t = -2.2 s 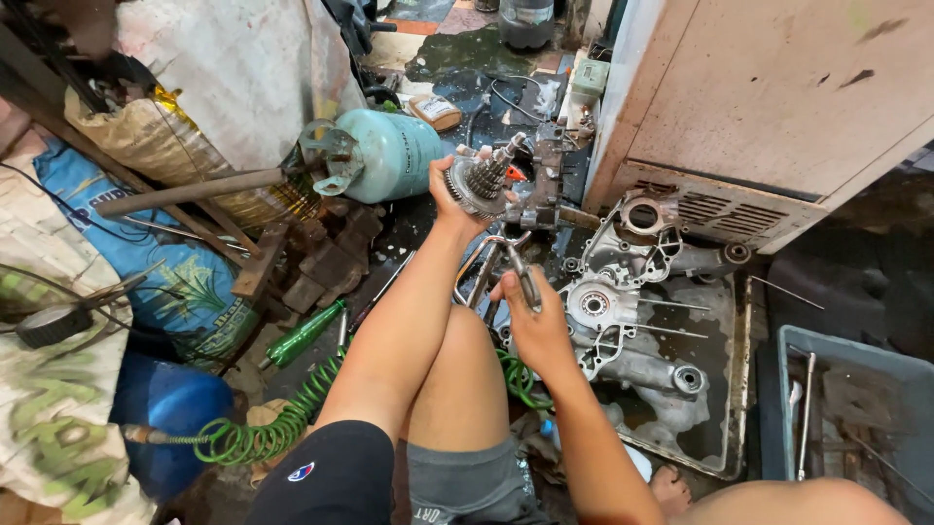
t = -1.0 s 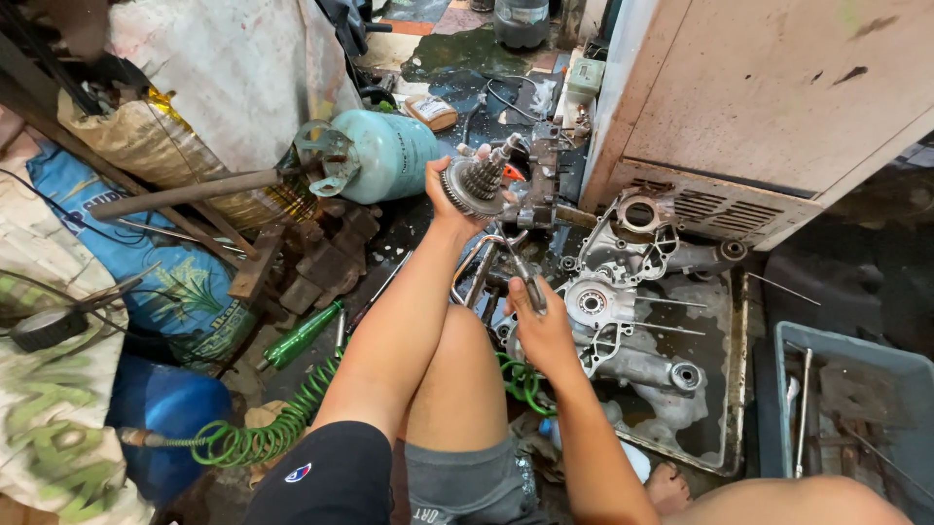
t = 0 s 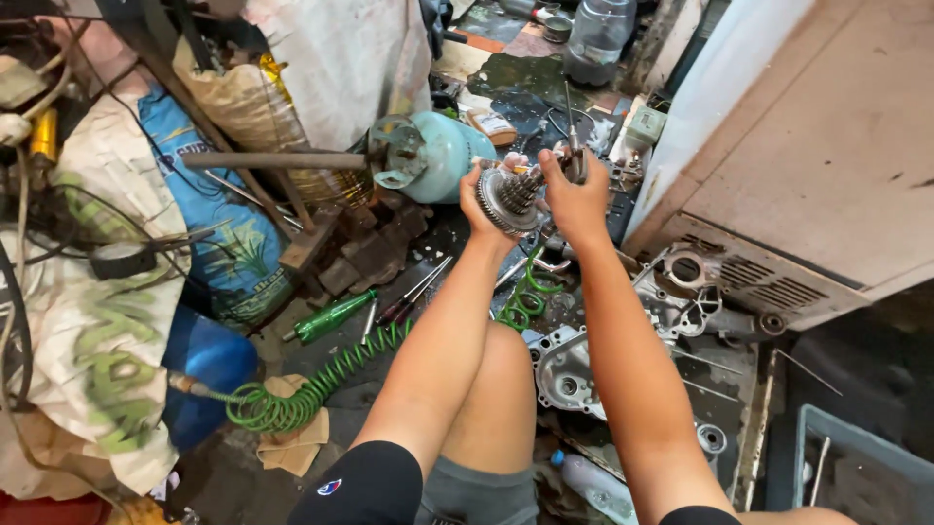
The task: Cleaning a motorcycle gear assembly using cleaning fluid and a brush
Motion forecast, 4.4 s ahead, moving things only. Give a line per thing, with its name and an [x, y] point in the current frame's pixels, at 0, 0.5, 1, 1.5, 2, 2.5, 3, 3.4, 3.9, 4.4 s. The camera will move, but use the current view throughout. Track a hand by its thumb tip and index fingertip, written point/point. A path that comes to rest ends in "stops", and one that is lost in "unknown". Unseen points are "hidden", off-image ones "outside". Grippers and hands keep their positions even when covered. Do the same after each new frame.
metal gear and shaft assembly: [512, 195] [520, 210] [528, 215] [536, 201] [527, 196] [536, 196] [545, 199] [539, 201] stops
metal air blow gun on green coiled hose: [575, 163] [573, 167] [577, 170] [613, 177] [565, 270] [567, 266] [572, 265] [597, 269] [599, 266] [581, 268]
left hand: [468, 169]/[508, 158] [485, 169]/[534, 194] [499, 182]/[548, 196] [496, 175]/[537, 176] [491, 171]/[521, 162] [499, 173]/[528, 166] [505, 173]/[538, 169] [505, 174]/[536, 169] stops
right hand: [547, 148]/[552, 161] [544, 160]/[553, 167] [543, 168]/[551, 172] [598, 153]/[586, 179] [543, 252]/[534, 283] [546, 245]/[536, 289] [552, 248]/[544, 282] [584, 243]/[565, 279] [583, 241]/[568, 277] [566, 247]/[551, 279]

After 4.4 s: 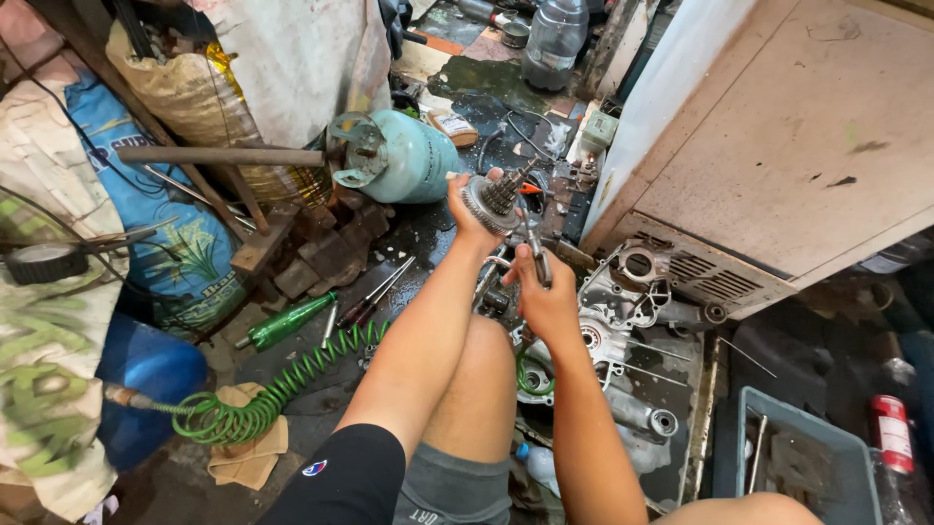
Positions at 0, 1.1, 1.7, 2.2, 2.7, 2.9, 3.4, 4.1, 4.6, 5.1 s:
metal gear and shaft assembly: [495, 200] [352, 185] [397, 187] [499, 217] [508, 216] [509, 214] [512, 212] [564, 224] [602, 249] [613, 282]
plastic soap bottle with blue cap: [543, 465] [543, 465] [543, 465] [571, 467] [552, 449] [571, 396] [826, 350] [642, 297] [664, 346] [684, 363]
left hand: [460, 174]/[491, 170] [305, 166]/[357, 156] [355, 167]/[403, 161] [462, 201]/[500, 204] [476, 200]/[515, 205] [480, 197]/[519, 202] [478, 181]/[515, 186] [528, 190]/[557, 200] [572, 207]/[598, 224] [601, 237]/[622, 255]
right hand: [526, 245]/[512, 277] [388, 343]/[412, 339] [399, 355]/[392, 360] [553, 478]/[545, 434] [554, 464]/[550, 427] [565, 381]/[596, 350] [889, 358]/outside [629, 268]/[659, 206] [640, 330]/[644, 299] [647, 341]/[656, 317]

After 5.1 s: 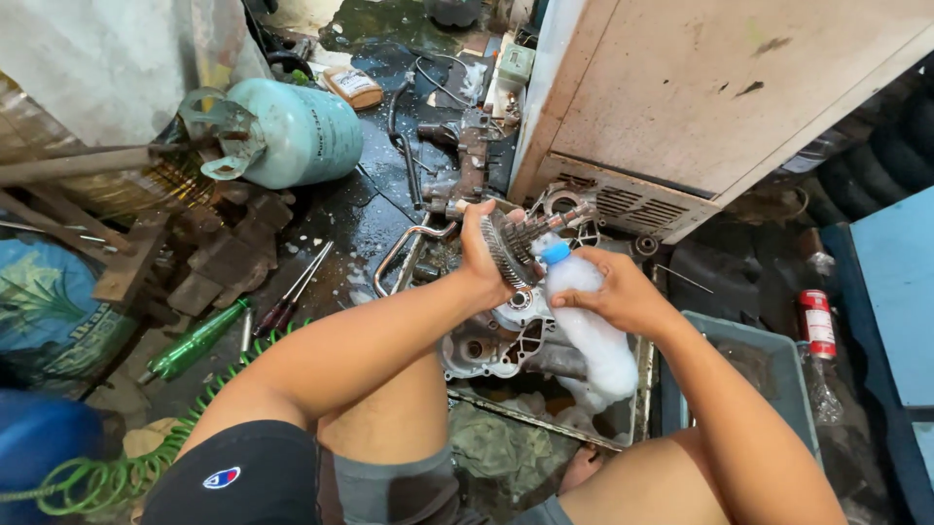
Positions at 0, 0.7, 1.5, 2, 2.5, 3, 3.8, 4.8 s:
metal gear and shaft assembly: [511, 245] [513, 249] [511, 254] [510, 236] [521, 212] [532, 210] [520, 215] [518, 214]
plastic soap bottle with blue cap: [591, 321] [607, 330] [608, 341] [611, 272] [655, 212] [620, 221] [606, 258] [621, 269]
left hand: [487, 199]/[517, 214] [486, 201]/[512, 216] [482, 206]/[510, 221] [469, 193]/[502, 203] [463, 186]/[495, 196] [480, 184]/[507, 193] [473, 177]/[503, 193] [475, 170]/[504, 186]
right hand: [553, 303]/[561, 274] [560, 301]/[573, 276] [559, 311]/[563, 286] [604, 233]/[619, 219] [669, 188]/[654, 195] [591, 266]/[612, 247] [606, 270]/[620, 278] [632, 281]/[639, 287]

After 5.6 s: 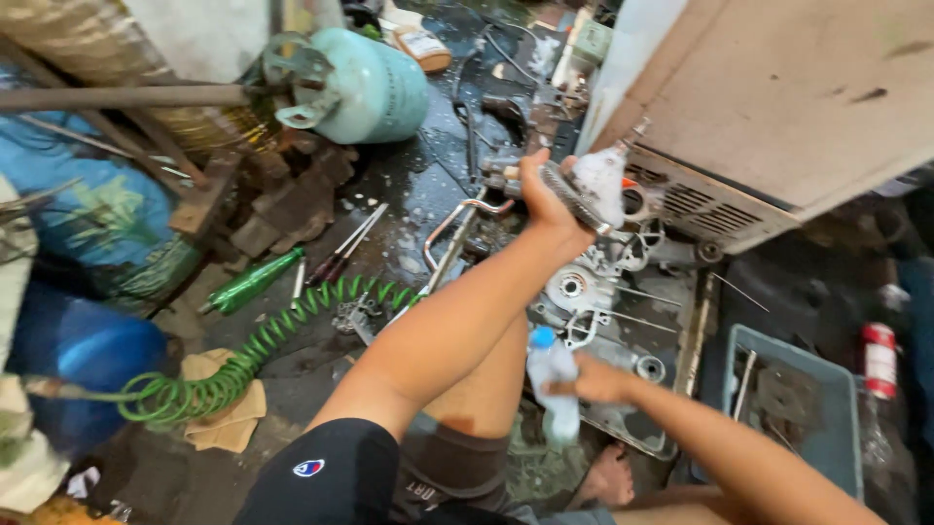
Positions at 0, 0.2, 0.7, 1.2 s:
metal gear and shaft assembly: [587, 193] [578, 196] [554, 189] [570, 260]
plastic soap bottle with blue cap: [553, 384] [532, 433] [531, 411] [531, 411]
left hand: [540, 146]/[565, 163] [532, 157]/[566, 164] [509, 149]/[539, 160] [520, 214]/[558, 225]
right hand: [558, 389]/[560, 382] [531, 426]/[532, 422] [548, 409]/[568, 418] [578, 284]/[550, 251]

